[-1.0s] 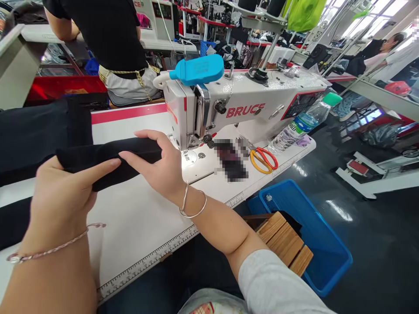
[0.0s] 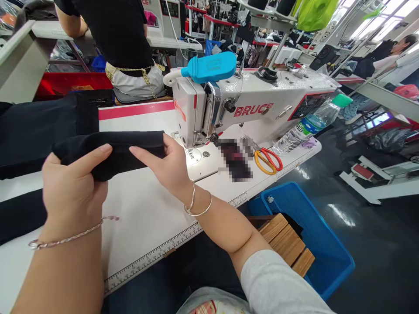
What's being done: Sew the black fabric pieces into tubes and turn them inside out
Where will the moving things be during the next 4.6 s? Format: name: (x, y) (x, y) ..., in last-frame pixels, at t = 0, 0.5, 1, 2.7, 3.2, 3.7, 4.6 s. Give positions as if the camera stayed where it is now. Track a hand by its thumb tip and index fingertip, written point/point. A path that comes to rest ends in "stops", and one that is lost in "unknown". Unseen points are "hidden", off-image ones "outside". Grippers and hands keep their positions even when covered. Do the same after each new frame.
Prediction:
black fabric tube: (114, 152) (124, 146) (130, 144) (122, 137) (125, 135) (134, 134) (131, 135)
left hand: (117, 150)/(88, 142) (133, 150)/(122, 146) (138, 154)/(133, 157) (125, 152)/(123, 175) (119, 150)/(115, 168) (144, 158)/(131, 169) (138, 155)/(140, 144)

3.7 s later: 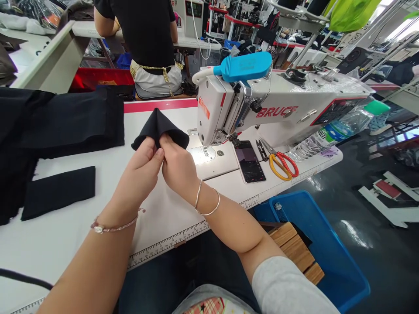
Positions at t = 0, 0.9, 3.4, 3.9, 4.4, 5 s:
black fabric tube: (159, 127) (158, 128) hidden hidden (157, 130) (146, 129)
left hand: (166, 151)/(155, 160) (163, 147)/(165, 138) unknown
right hand: (161, 151)/(154, 137) (167, 144)/(156, 133) unknown

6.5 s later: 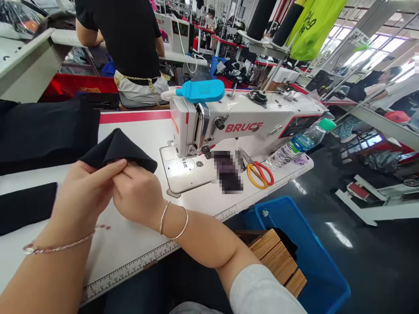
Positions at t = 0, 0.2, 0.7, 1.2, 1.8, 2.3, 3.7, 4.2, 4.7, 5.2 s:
black fabric tube: (118, 148) (116, 153) (116, 153) (121, 150) (140, 176) (129, 210) (136, 270) outside outside (157, 251)
left hand: (129, 166)/(113, 172) (122, 160)/(120, 161) (117, 160)/(113, 166) (121, 158)/(124, 151) (137, 176)/(138, 162) (120, 214)/(123, 189) (121, 279)/(139, 256) outside/(140, 300) outside (132, 252)/(144, 231)
right hand: (115, 182)/(112, 180) (110, 185)/(106, 180) (110, 186)/(103, 178) (116, 184)/(113, 177) (164, 186)/(162, 166) (167, 204)/(158, 184) (155, 245)/(157, 224) (170, 296)/(136, 313) (177, 274)/(166, 282) (186, 250)/(184, 231)

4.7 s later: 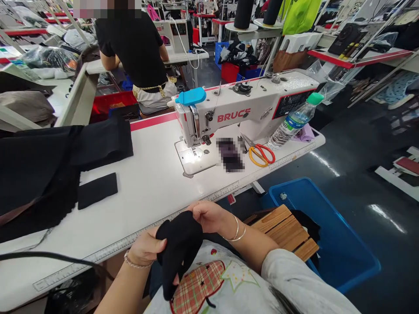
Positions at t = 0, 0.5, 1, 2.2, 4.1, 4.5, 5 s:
black fabric tube: (179, 244) (179, 204) (181, 186) (174, 185) (180, 182) (173, 184) (173, 179)
left hand: (167, 244)/(173, 249) (164, 204)/(169, 192) (167, 186)/(177, 172) (158, 188)/(167, 173) (167, 185)/(172, 171) (162, 186)/(164, 171) (155, 180)/(163, 166)
right hand: (193, 219)/(186, 221) (196, 204)/(195, 195) (195, 199)/(191, 192) (181, 199)/(185, 190) (190, 193)/(190, 184) (183, 192)/(181, 186) (194, 190)/(191, 194)

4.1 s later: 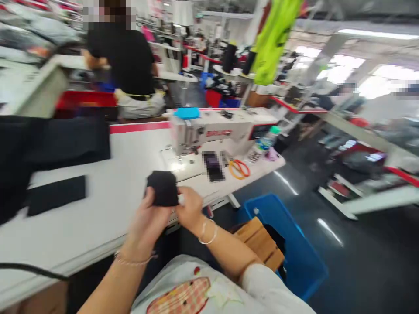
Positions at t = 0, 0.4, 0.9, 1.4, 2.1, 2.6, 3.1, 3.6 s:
black fabric tube: (162, 188) (158, 187) (156, 184) (159, 182) (166, 188) (171, 201) (183, 262) (176, 305)
left hand: (149, 190)/(155, 176) (145, 190)/(148, 175) (137, 183)/(147, 170) (144, 176)/(159, 164) (155, 182)/(168, 173) (177, 213)/(180, 193) (182, 267)/(191, 268) (175, 303)/outside
right hand: (172, 199)/(173, 191) (168, 195)/(166, 190) (176, 196)/(173, 200) (171, 204)/(171, 207) (174, 186)/(175, 186) (189, 189)/(181, 198) (181, 231)/(179, 227) (188, 276)/(194, 259)

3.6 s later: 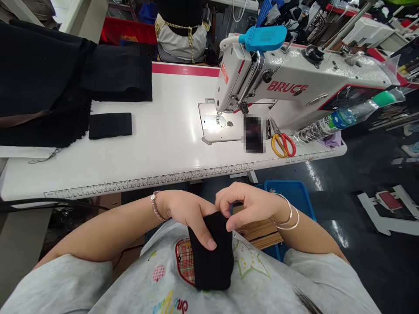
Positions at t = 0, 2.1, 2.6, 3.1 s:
black fabric tube: (213, 253) (219, 194) (222, 192) (229, 191)
left hand: (214, 252)/(217, 262) (218, 207)/(235, 195) (222, 206)/(241, 198) (225, 205)/(244, 190)
right hand: (226, 235)/(231, 222) (229, 172)/(230, 189) (231, 185)/(224, 184) (245, 172)/(234, 175)

